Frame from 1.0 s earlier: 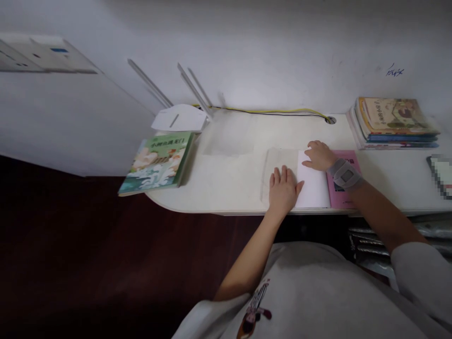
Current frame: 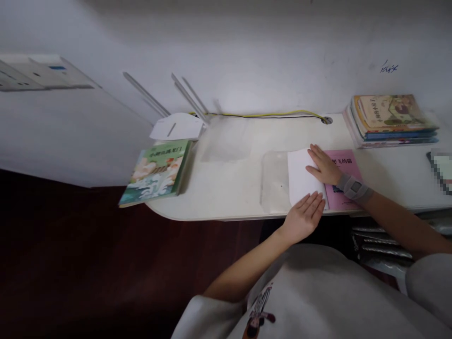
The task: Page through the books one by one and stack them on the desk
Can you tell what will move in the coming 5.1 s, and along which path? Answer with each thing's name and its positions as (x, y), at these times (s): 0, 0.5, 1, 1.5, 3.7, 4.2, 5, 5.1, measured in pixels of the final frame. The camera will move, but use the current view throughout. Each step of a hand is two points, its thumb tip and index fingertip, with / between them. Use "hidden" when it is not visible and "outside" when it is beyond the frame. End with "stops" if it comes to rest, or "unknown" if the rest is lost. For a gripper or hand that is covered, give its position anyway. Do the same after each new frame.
left hand: (317, 213)/(325, 204) (317, 210)/(323, 197) (312, 210)/(317, 200) (310, 209)/(317, 196) (345, 172)/(331, 150) (320, 164)/(310, 150) (317, 156)/(312, 156) (314, 155)/(312, 156)
right hand: (306, 167)/(305, 150) (308, 167)/(307, 148) (304, 172)/(304, 154) (305, 172)/(305, 152) (378, 170)/(353, 159) (357, 191)/(373, 170) (361, 188)/(371, 175) (362, 184)/(367, 176)

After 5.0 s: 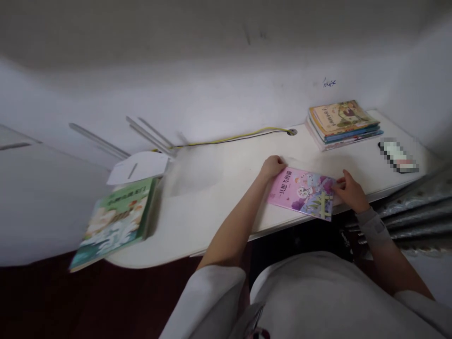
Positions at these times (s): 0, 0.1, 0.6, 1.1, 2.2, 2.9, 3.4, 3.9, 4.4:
pink picture book: (302, 192) (302, 192) (290, 185) (290, 184) (288, 184) (284, 185) (284, 184) (285, 182) (288, 185)
left hand: (287, 165)/(284, 166) (284, 165)/(284, 166) (257, 171)/(260, 171) (286, 181)/(274, 170) (279, 178)/(271, 168) (258, 176)/(253, 172) (260, 172)/(259, 161) (256, 171)/(255, 174) (258, 173)/(254, 173)
right hand: (332, 185)/(339, 171) (332, 181)/(337, 173) (308, 159)/(306, 159) (306, 157)/(303, 154) (284, 179)/(284, 166) (287, 176)/(287, 164) (284, 171)/(282, 158) (300, 157)/(300, 161) (301, 160)/(306, 160)

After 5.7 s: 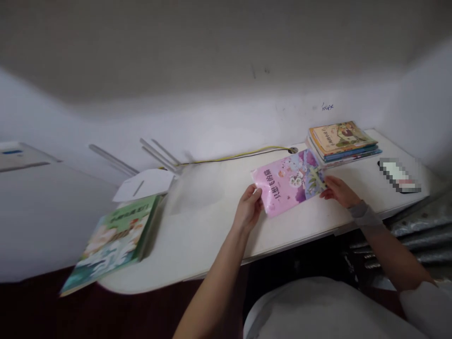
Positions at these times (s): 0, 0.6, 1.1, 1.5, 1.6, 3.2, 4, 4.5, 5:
pink picture book: (289, 182) (339, 137) (337, 133) (335, 135) (335, 136) (336, 139) (333, 137) (336, 136) (336, 135)
left hand: (266, 188)/(263, 188) (324, 149)/(323, 140) (315, 149)/(319, 144) (285, 185)/(289, 180) (277, 192)/(281, 187) (313, 132)/(314, 131) (310, 132)/(308, 130) (236, 175)/(229, 170) unknown
right hand: (323, 179)/(321, 180) (364, 132)/(363, 135) (361, 132)/(364, 131) unknown

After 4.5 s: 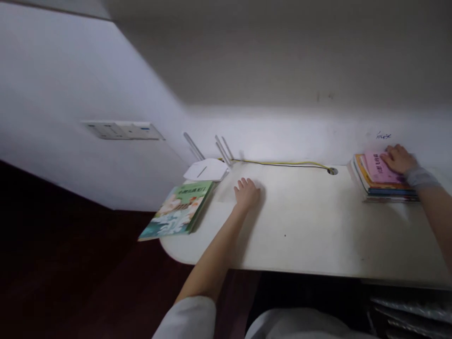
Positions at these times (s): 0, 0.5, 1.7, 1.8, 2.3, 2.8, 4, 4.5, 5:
pink picture book: (387, 168) (396, 170) stops
green picture book: (178, 209) (178, 209) (178, 209) (178, 209) (187, 210) hidden (288, 221) (290, 217) (295, 219)
clear plastic book cover: (237, 184) hidden (301, 227) stops
right hand: (381, 155)/(385, 148) (336, 197)/(335, 181) (329, 250)/(329, 229) (328, 251)/(328, 229) (300, 269)/(297, 246) (305, 263)/(300, 243) (303, 262)/(303, 241) (311, 256)/(306, 243) (344, 242)/(348, 227)

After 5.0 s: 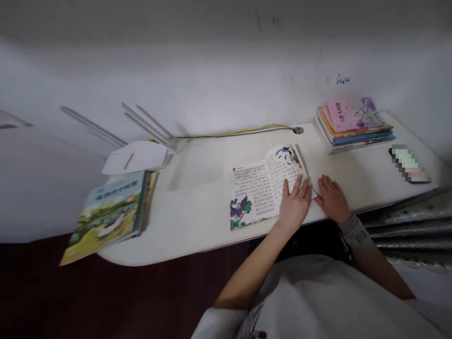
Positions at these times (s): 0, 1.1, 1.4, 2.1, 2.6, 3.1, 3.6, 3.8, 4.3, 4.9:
left hand: (307, 197)/(312, 187) (281, 206)/(289, 186) (298, 202)/(304, 192) (305, 200)/(310, 190) (305, 203)/(309, 189) (305, 205)/(309, 195) (310, 204)/(316, 193) (299, 212)/(295, 189) (276, 218)/(256, 195) (232, 207)/(224, 195)
right hand: (315, 195)/(317, 181) (297, 195)/(292, 174) (307, 192)/(308, 179) (316, 186)/(310, 175) (316, 185)/(313, 173) (314, 186)/(312, 174) (315, 187)/(310, 178) (311, 191)/(308, 178) (297, 210)/(288, 204) (289, 219)/(289, 197)

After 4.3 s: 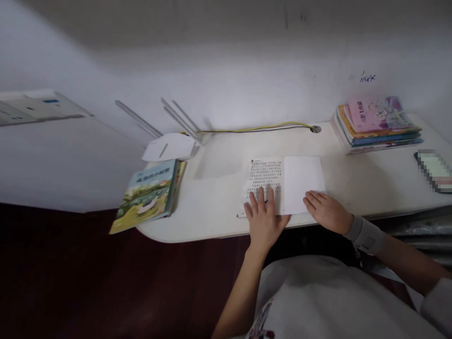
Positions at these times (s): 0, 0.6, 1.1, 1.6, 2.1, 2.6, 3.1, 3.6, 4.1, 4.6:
green picture book: (284, 186) (291, 186) (294, 183) (297, 182) (302, 183) (301, 182) (300, 182) (300, 181) (306, 184) (304, 184)
left hand: (289, 213)/(272, 189) (250, 198)/(243, 186) (264, 204)/(266, 192) (253, 198)/(251, 184) (280, 210)/(282, 195) (275, 208)/(277, 194) unknown
right hand: (311, 208)/(302, 201) (302, 216)/(303, 194) (280, 211)/(276, 193) (293, 204)/(285, 195) (292, 202)/(291, 193) (297, 201)/(295, 186) (310, 192)/(310, 177) (319, 204)/(313, 195) (329, 205)/(323, 196) (311, 177)/(310, 167)

